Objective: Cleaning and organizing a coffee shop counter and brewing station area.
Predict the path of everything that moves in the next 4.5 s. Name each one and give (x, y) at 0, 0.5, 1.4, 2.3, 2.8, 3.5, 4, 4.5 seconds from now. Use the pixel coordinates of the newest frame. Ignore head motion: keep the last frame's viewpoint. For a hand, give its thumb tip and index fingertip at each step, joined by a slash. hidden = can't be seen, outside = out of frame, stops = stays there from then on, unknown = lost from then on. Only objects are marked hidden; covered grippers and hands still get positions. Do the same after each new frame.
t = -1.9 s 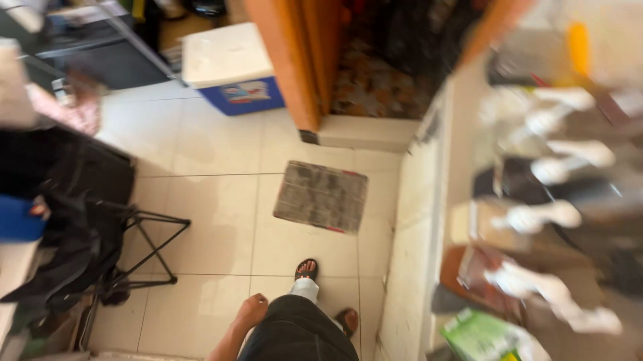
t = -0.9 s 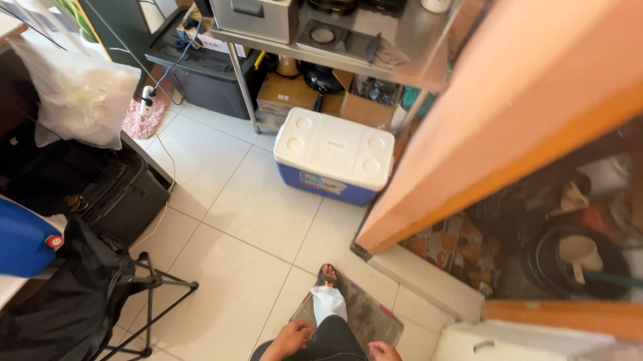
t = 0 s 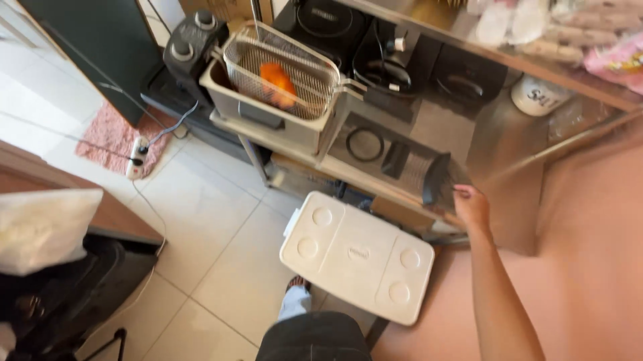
grey wiping cloth: (454, 189) (452, 178) (452, 194) (497, 169) outside outside outside hidden
left hand: (239, 335)/(244, 335) (242, 303)/(247, 300) (293, 323)/(298, 322) (296, 335)/(304, 334) outside/(178, 360) outside outside outside
right hand: (455, 192)/(454, 186) (488, 179)/(487, 182) (456, 179)/(456, 184) (516, 194)/(530, 188) outside outside outside outside

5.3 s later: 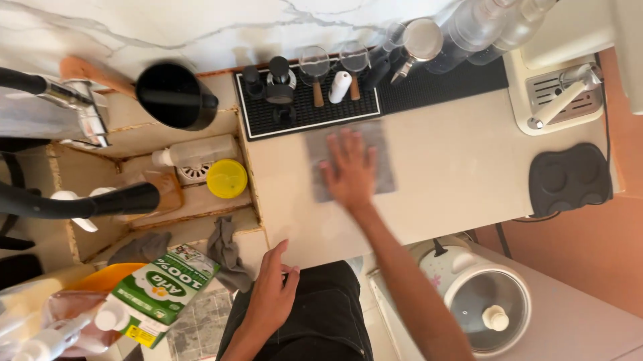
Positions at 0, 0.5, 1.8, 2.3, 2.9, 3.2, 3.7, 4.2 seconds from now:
grey wiping cloth: (351, 160) (410, 225) (463, 200) (377, 151) (443, 220) (360, 200) (468, 218) (461, 240)
left hand: (297, 270)/(286, 242) (364, 258)/(354, 233) (346, 252)/(341, 231) (342, 298)/(335, 277) (273, 297)/(270, 274) (282, 285)/(283, 264) (367, 276)/(370, 255) (417, 277)/(417, 255)
right hand: (322, 162)/(333, 133) (385, 238)/(398, 212) (447, 200)/(454, 177) (350, 146)/(374, 118) (421, 223)/(434, 194) (329, 207)/(341, 175) (450, 225)/(444, 201) (469, 255)/(452, 241)

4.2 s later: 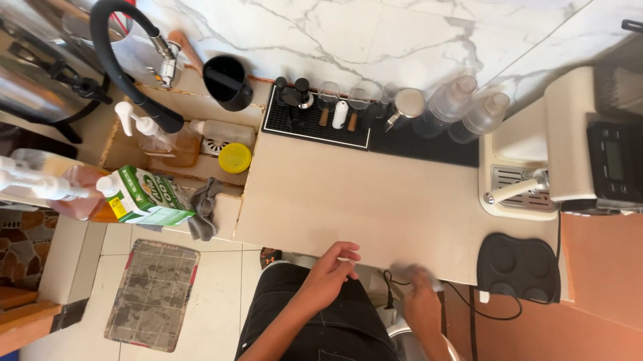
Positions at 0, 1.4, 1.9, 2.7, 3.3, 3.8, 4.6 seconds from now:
grey wiping cloth: (414, 275) (454, 166) (458, 167) (453, 166) (498, 165) (494, 170) (485, 228)
left hand: (349, 264)/(357, 249) (388, 145)/(393, 133) (385, 139)/(391, 136) (384, 149)/(388, 146) (383, 148)/(385, 146) (378, 154)/(382, 149) (365, 194)/(373, 189)
right hand: (417, 289)/(406, 274) (468, 154)/(466, 142) (469, 151)/(467, 151) (464, 158)/(460, 159) (462, 156)/(464, 154) (462, 160)/(461, 159) (453, 212)/(450, 214)

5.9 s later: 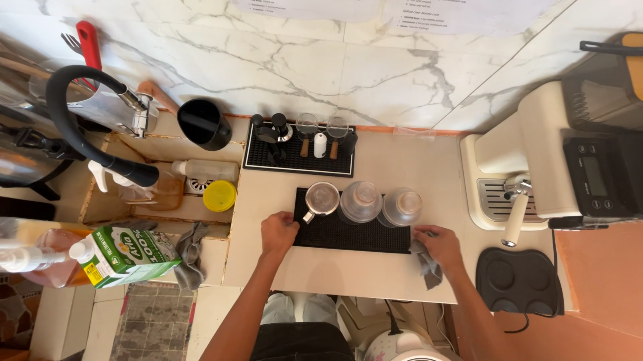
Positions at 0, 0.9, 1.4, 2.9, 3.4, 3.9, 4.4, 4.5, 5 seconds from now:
grey wiping cloth: (428, 264) (420, 279) (416, 275) (419, 277) (416, 280) (418, 279) (424, 288) stops
left hand: (294, 223)/(291, 216) (286, 247)/(281, 244) (286, 245)/(284, 240) (287, 245)/(284, 241) (290, 254)/(283, 250) (289, 246)/(285, 241) (291, 255)/(285, 252) (289, 255)/(285, 252) (286, 250)/(288, 245)
right hand: (418, 232)/(419, 231) (403, 257)/(410, 255) (405, 251)/(412, 249) (411, 252)/(413, 252) (406, 257)/(410, 257) (409, 251)/(414, 252) (410, 262)/(412, 261) stops

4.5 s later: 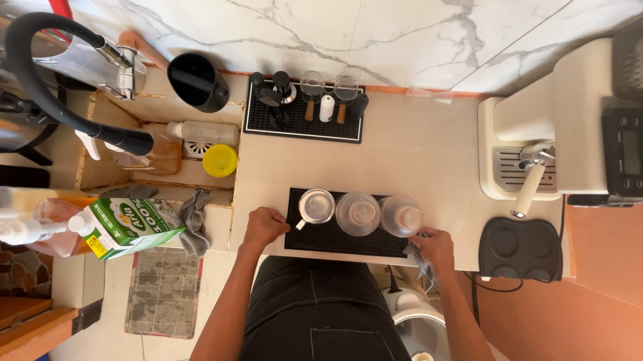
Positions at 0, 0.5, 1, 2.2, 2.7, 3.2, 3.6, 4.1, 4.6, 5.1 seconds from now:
grey wiping cloth: (421, 265) (425, 265) (420, 260) (368, 146) (373, 152) (365, 150) (375, 159) (408, 183) (415, 203) (412, 203)
white-bordered black mat with coffee tools: (304, 109) (304, 109) (304, 109) (304, 109) (304, 109) (304, 109) (311, 115) (345, 141) (354, 156) (352, 159)
left hand: (287, 228)/(282, 225) (283, 223)/(285, 218) (285, 214)/(286, 210) (238, 118)/(240, 114) (245, 116)/(241, 113) (247, 118)/(242, 115) (253, 124)/(245, 121) (289, 151)/(284, 150) (296, 168)/(292, 167) (292, 173)/(288, 172)
right hand: (410, 238)/(413, 237) (414, 236)/(414, 237) (413, 233)/(414, 232) (360, 119)/(365, 119) (355, 122)/(370, 126) (356, 124)/(370, 129) (359, 130)/(374, 134) (395, 157)/(409, 156) (403, 173)/(417, 178) (401, 177)/(415, 182)

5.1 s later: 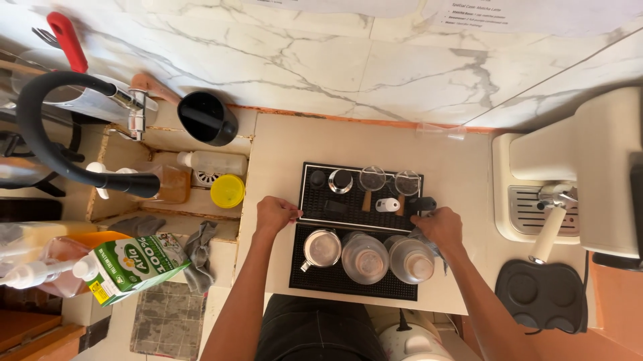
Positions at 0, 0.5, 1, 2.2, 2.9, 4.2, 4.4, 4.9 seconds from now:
grey wiping cloth: (425, 241) (426, 240) (439, 251) (436, 288) stops
clear plastic measuring jigger: (441, 132) (441, 132) (441, 132) (443, 130) (359, 222) (358, 217) stops
crumpled dark grey rag: (199, 256) (199, 256) (199, 256) (199, 256) (199, 256) (245, 267) (247, 297) (303, 270)
left hand: (300, 213)/(296, 212) (302, 215)/(297, 213) (298, 214)/(295, 214) (251, 250)/(252, 247) (241, 263)/(243, 259) (207, 291)/(208, 290) (197, 301)/(203, 317) (246, 322)/(250, 314)
right hand: (412, 219)/(427, 225) (414, 220)/(427, 227) (447, 224)/(434, 226) (447, 154)/(450, 128) (359, 235)/(351, 210) (220, 310)/(223, 290) (195, 339)/(203, 298) (287, 317)/(297, 302)

